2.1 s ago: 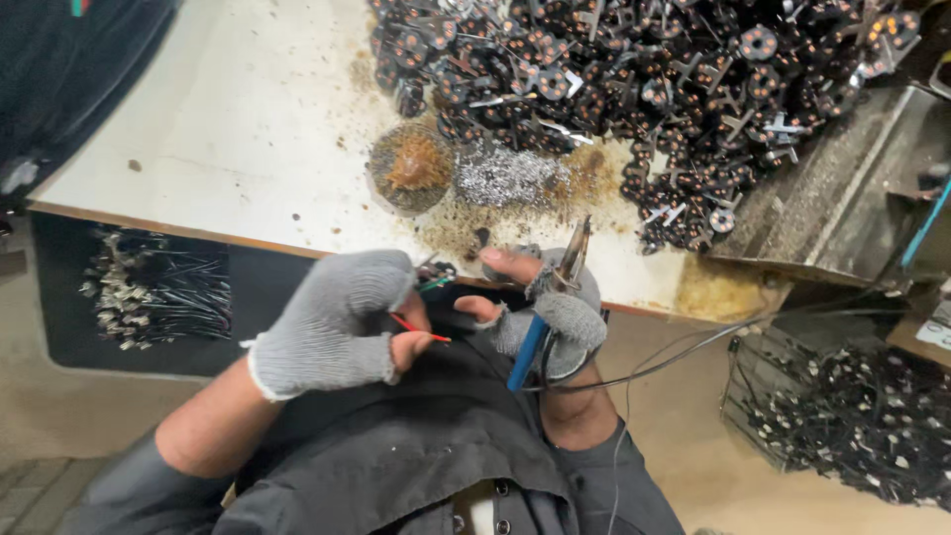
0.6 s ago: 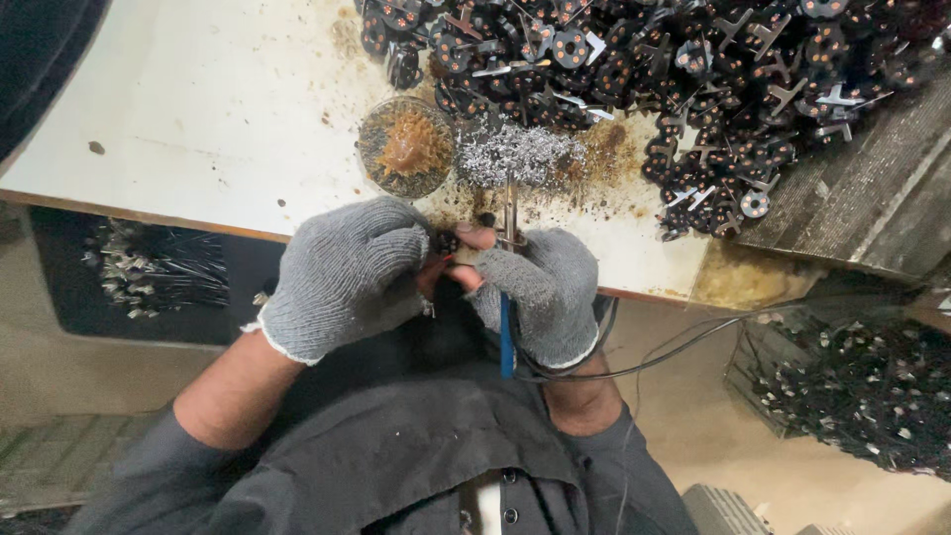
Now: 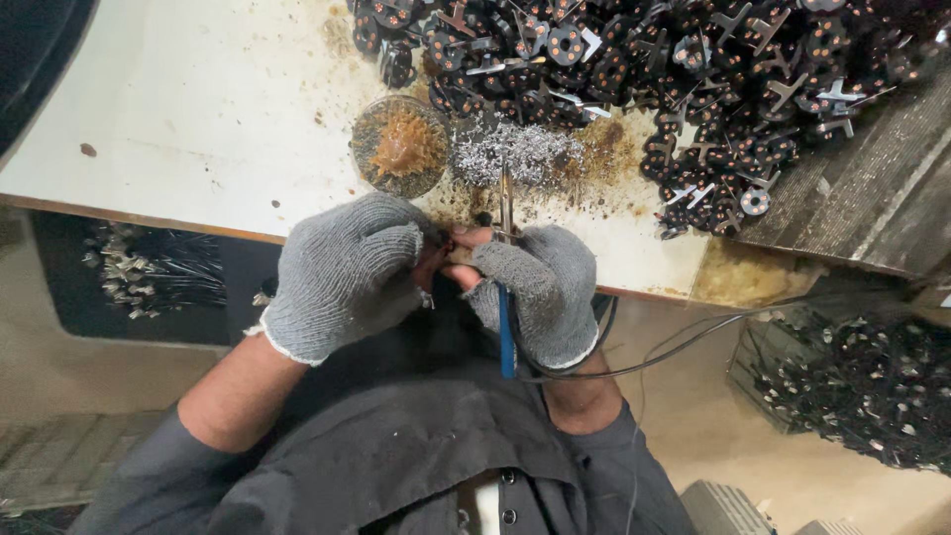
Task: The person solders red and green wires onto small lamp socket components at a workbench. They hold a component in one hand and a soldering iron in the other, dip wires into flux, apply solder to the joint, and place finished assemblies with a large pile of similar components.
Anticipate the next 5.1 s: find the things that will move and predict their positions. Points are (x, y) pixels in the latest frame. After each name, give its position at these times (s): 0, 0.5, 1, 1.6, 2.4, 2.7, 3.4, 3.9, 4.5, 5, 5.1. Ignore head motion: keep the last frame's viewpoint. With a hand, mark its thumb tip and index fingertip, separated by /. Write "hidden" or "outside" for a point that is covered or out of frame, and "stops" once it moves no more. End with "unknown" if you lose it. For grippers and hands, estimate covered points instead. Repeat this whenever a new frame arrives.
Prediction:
blue-handled soldering iron: (507, 285) (531, 308) (516, 336) (515, 333) (526, 330) (521, 331) (521, 333) (521, 334) (524, 327) (545, 301) (554, 300)
right hand: (448, 268)/(461, 236) (468, 331)/(491, 274) (481, 314)/(481, 296) (478, 317)/(480, 295) (491, 322)/(499, 297) (486, 320)/(491, 296) (488, 319)/(486, 297) (490, 328)/(494, 299) (487, 317)/(493, 289) (499, 315)/(519, 269) (513, 318)/(532, 253)

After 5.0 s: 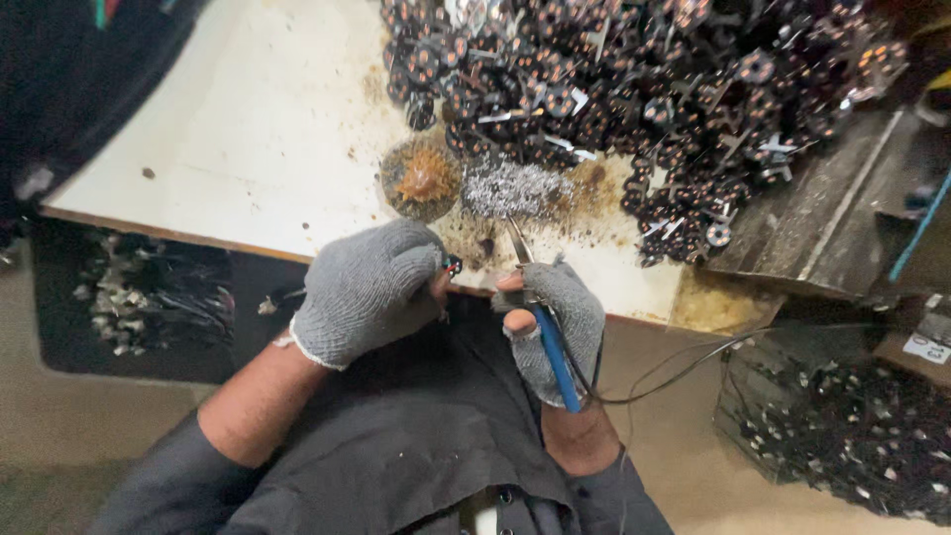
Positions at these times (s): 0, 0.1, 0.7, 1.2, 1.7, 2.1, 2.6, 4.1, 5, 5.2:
blue-handled soldering iron: (542, 315) (550, 312) (502, 303) (562, 285) (516, 300) (512, 291) (566, 286) (550, 308) (559, 294) (543, 282)
black cable with attached lamp socket: (449, 267) (450, 267) (450, 276) (452, 268) (449, 271) (434, 276) (572, 51) hidden hidden hidden
left hand: (440, 295)/(428, 277) (441, 282)/(430, 273) (437, 284)/(429, 278) (446, 276)/(431, 273) (442, 272)/(431, 270) (413, 313)/(421, 271) (480, 99)/(469, 21) (441, 310)/(439, 291) (451, 288)/(448, 282) (446, 301)/(453, 281)
right hand: (502, 326)/(519, 288) (515, 327)/(530, 273) (464, 278)/(467, 261) (502, 258)/(534, 239) (470, 282)/(466, 260) (470, 273)/(489, 248) (496, 265)/(548, 248) (477, 316)/(526, 278) (500, 265)/(518, 273) (485, 259)/(506, 268)

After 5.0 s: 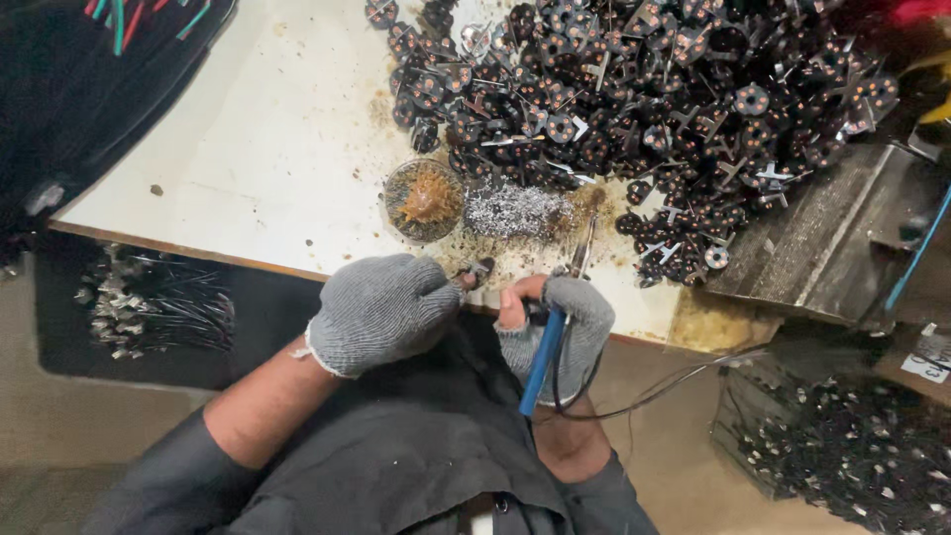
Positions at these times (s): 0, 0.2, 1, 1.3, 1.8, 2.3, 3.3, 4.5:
blue-handled soldering iron: (557, 315) (542, 302) (522, 302) (520, 303) (519, 305) (603, 393) (570, 349) (557, 325)
black cable with red, green and white wires: hidden hidden hidden (97, 30) (247, 165) (449, 339) (452, 356) (443, 320)
left hand: (451, 306)/(449, 299) (446, 318)/(453, 299) (65, 106)/(31, 53) (103, 46)/(93, 48) (267, 222)/(267, 220) (361, 374)/(380, 344) (406, 374)/(430, 377) (455, 338)/(458, 318)
right hand: (499, 285)/(517, 294) (486, 278)/(506, 288) (462, 282)/(499, 274) (463, 285)/(496, 285) (462, 281)/(496, 275) (528, 365)/(539, 341) (495, 361)/(555, 321) (481, 328)/(540, 288)

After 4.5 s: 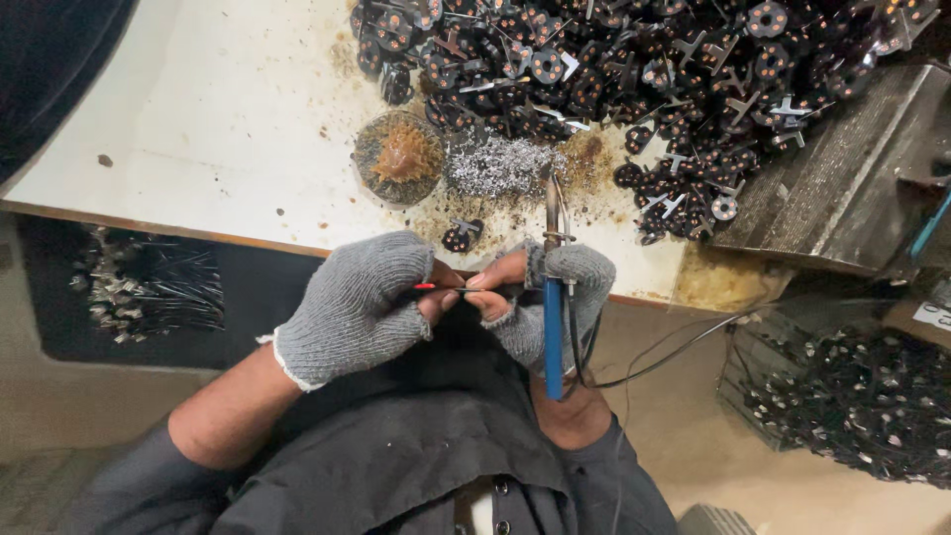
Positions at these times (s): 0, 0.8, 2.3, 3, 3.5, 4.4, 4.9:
blue-handled soldering iron: (553, 288) (551, 292) (542, 291) (526, 273) (521, 270) (531, 305) (521, 333)
black cable with red, green and white wires: (431, 288) (426, 293) (425, 297) (326, 188) (334, 180) (422, 263) (427, 263)
left hand: (444, 306)/(446, 286) (451, 307)/(441, 290) (449, 316)/(439, 300) (365, 189)/(345, 192) (376, 181)/(350, 186) (426, 285)/(420, 258) (431, 280)/(416, 256)
right hand: (473, 295)/(533, 250) (481, 296)/(547, 263) (469, 305)/(479, 295) (465, 246)/(496, 253) (455, 257)/(490, 239) (496, 317)/(514, 258) (489, 316)/(490, 291)

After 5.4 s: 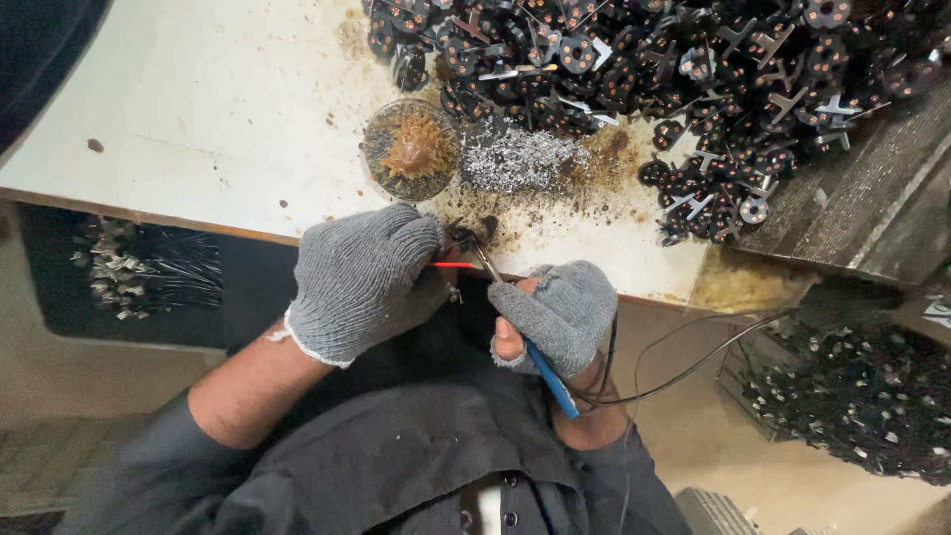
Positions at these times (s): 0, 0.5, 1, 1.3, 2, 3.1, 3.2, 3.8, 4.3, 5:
blue-handled soldering iron: (525, 331) (526, 332) (535, 334) (518, 331) (547, 304) (562, 280) (562, 283) (552, 287) (568, 308) (561, 285)
black cable with red, green and white wires: (440, 263) (440, 262) (441, 261) (440, 262) (443, 260) (446, 273) (435, 276) (453, 283) (450, 292) (460, 269)
small round black lamp socket: (462, 238) (460, 237) (460, 237) (459, 237) (462, 239) (465, 257) (464, 261) (472, 260) (478, 259) (473, 228)
left hand: (445, 279)/(430, 255) (444, 277)/(426, 250) (446, 276)/(423, 254) (442, 279)/(422, 256) (451, 274)/(431, 251) (451, 287)/(446, 248) (452, 302)/(444, 252) (425, 295)/(439, 280) (463, 317)/(469, 292) (457, 277)/(449, 266)
right hand: (493, 316)/(495, 294) (499, 317)/(508, 292) (500, 321)/(508, 296) (491, 323)/(493, 304) (507, 291)/(533, 270) (474, 280)/(551, 254) (480, 287)/(561, 259) (468, 284)/(547, 255) (486, 288)/(489, 289) (471, 290)/(532, 257)

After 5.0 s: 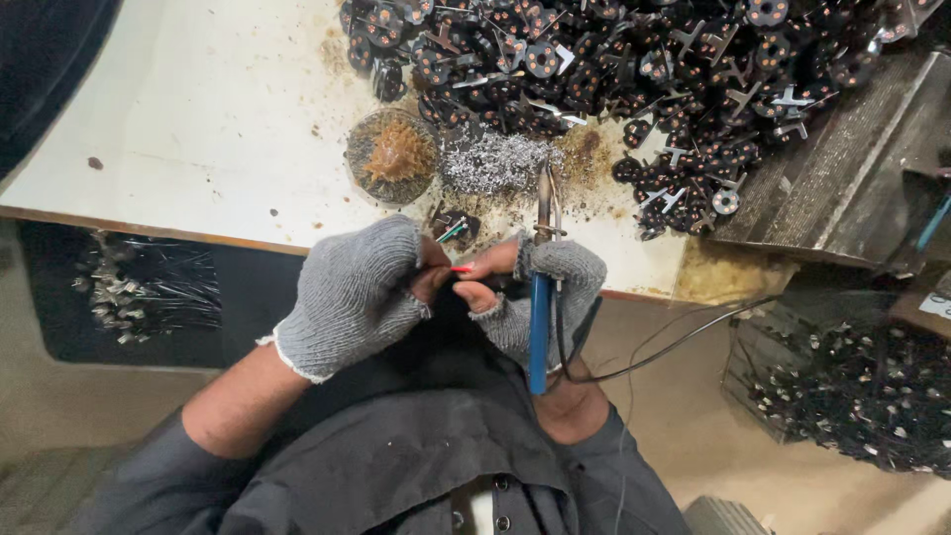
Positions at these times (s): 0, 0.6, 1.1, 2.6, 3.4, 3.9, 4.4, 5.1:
blue-handled soldering iron: (541, 278) (543, 280) (544, 280) (540, 268) (542, 269) (537, 295) (536, 297) (491, 283)
black cable with red, green and white wires: (444, 267) (443, 271) (444, 279) (297, 153) (303, 158) (363, 311) (443, 303) (423, 256)
small round black lamp socket: (455, 227) (458, 234) (456, 233) (316, 98) (328, 99) (407, 273) (469, 282) (432, 243)
left hand: (442, 275)/(434, 265) (442, 281)/(431, 268) (439, 299)/(427, 282) (335, 163)/(305, 173) (335, 171)/(311, 172) (382, 346)/(360, 329) (435, 367)/(420, 343) (421, 268)/(407, 255)
right hand: (455, 287)/(512, 252) (465, 288)/(539, 255) (468, 298)/(538, 257) (475, 255)/(531, 243) (478, 256)/(536, 243) (463, 302)/(531, 277) (465, 288)/(477, 260) (436, 267)/(450, 238)

